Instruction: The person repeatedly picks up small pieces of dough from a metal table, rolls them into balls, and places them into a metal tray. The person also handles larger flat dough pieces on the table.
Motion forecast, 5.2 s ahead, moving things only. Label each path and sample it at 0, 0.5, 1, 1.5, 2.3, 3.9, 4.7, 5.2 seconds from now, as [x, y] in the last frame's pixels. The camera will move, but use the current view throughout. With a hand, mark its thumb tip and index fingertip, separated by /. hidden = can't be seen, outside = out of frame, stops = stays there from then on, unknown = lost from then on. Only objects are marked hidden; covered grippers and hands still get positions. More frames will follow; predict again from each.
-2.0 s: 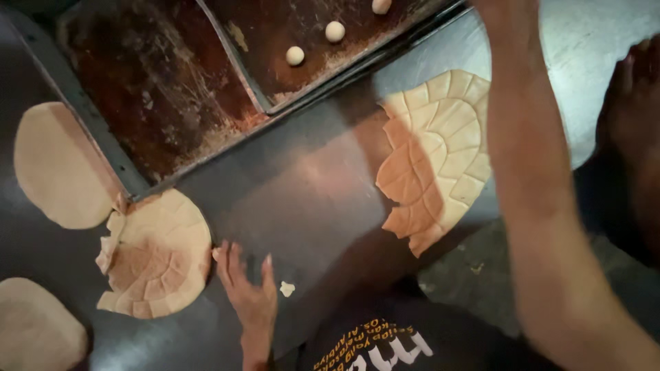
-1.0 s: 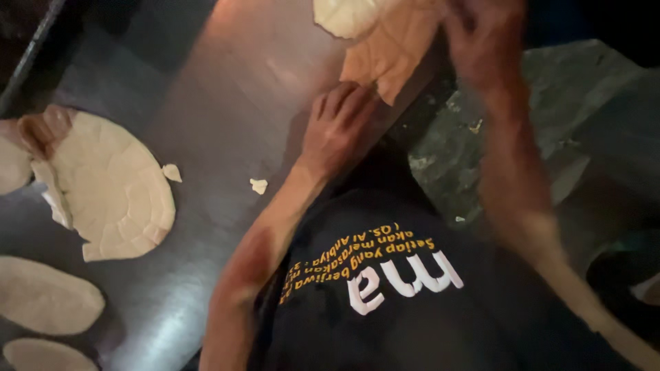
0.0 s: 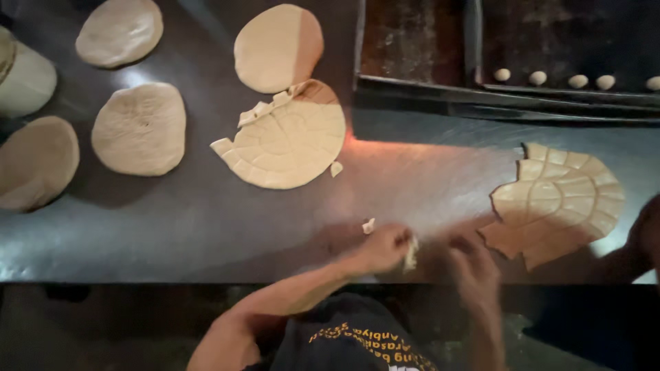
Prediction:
small pale dough piece: [410, 253] [367, 227] [374, 244] hidden hidden hidden hidden hidden
left hand: [411, 248]/[412, 245] [366, 204]/[362, 200] [372, 210]/[370, 208] [307, 233]/[309, 214] [316, 241]/[321, 231] [418, 194]/[418, 154] [332, 264]/[321, 243] [226, 158]/[210, 152]
right hand: [453, 255]/[459, 237] [372, 229]/[384, 208] [367, 239]/[370, 229] [419, 244]/[425, 240] [422, 231]/[430, 228] [432, 190]/[432, 170] unknown

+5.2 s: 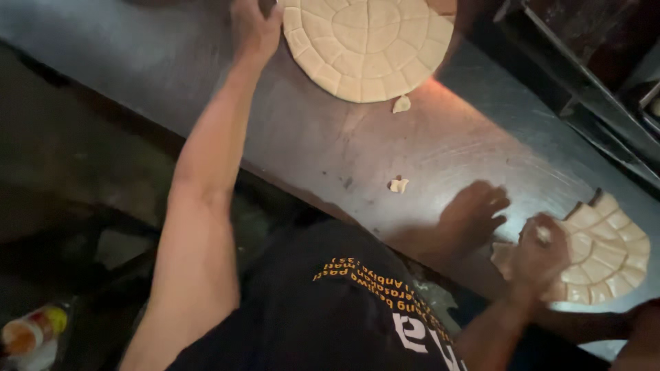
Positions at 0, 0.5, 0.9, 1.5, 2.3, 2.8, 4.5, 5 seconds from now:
right hand: [539, 219]/[547, 216] [449, 205]/[459, 196] [312, 136]/[307, 100] [380, 177]/[393, 158] [423, 185]/[422, 181] [425, 193]/[430, 190] unknown

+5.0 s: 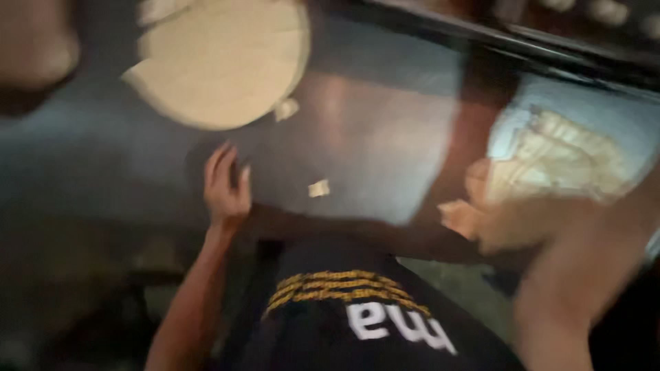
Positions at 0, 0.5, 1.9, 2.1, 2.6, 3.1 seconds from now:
small pale dough piece: hidden [469, 205] [293, 163] [312, 184] hidden hidden
left hand: [243, 170]/[233, 153] [189, 52]/[164, 51] [282, 135]/[289, 141] [311, 148]/[305, 146] [263, 156]/[264, 136] [289, 150]/[288, 138]

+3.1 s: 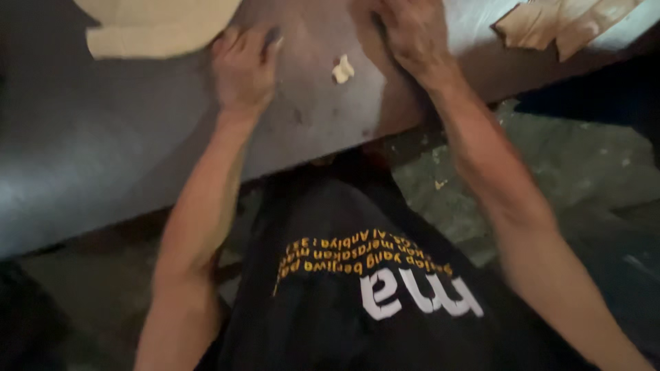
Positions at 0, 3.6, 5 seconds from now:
left hand: [280, 49]/[273, 33] [269, 78]/[249, 42] [238, 93]/[227, 66]
right hand: [383, 12]/[378, 10] [486, 80]/[496, 74] [380, 66]/[390, 64]

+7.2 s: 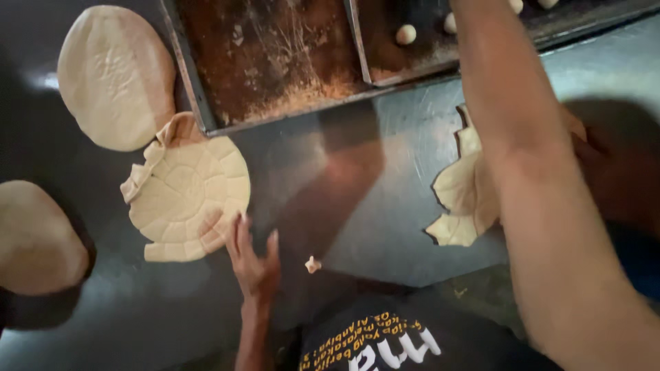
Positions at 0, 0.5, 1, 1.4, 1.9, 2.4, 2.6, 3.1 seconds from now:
small pale dough piece: hidden hidden [518, 214] [412, 239] [301, 266] [294, 289] [316, 326] hidden
left hand: [272, 232]/[243, 216] [264, 264]/[246, 253] [263, 266]/[248, 254] [263, 261]/[249, 249] [299, 257]/[302, 249] [285, 252]/[284, 248] [267, 266]/[259, 260] [276, 283]/[272, 274]

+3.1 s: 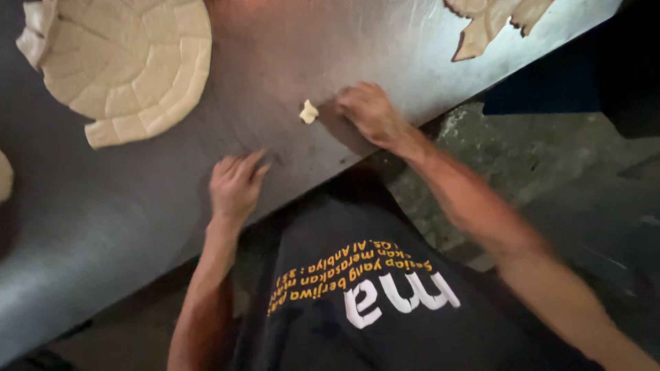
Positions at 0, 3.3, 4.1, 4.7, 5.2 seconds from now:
small pale dough piece: [97, 134] [111, 116] [196, 146] [325, 151] hidden
left hand: [265, 162]/[258, 149] [135, 108]/[119, 121] [187, 128]/[204, 122] [241, 125]/[225, 109] [261, 139]/[254, 124]
right hand: [343, 109]/[344, 105] outside [233, 153]/[198, 141] [344, 166]/[338, 147] [358, 70]/[354, 66]

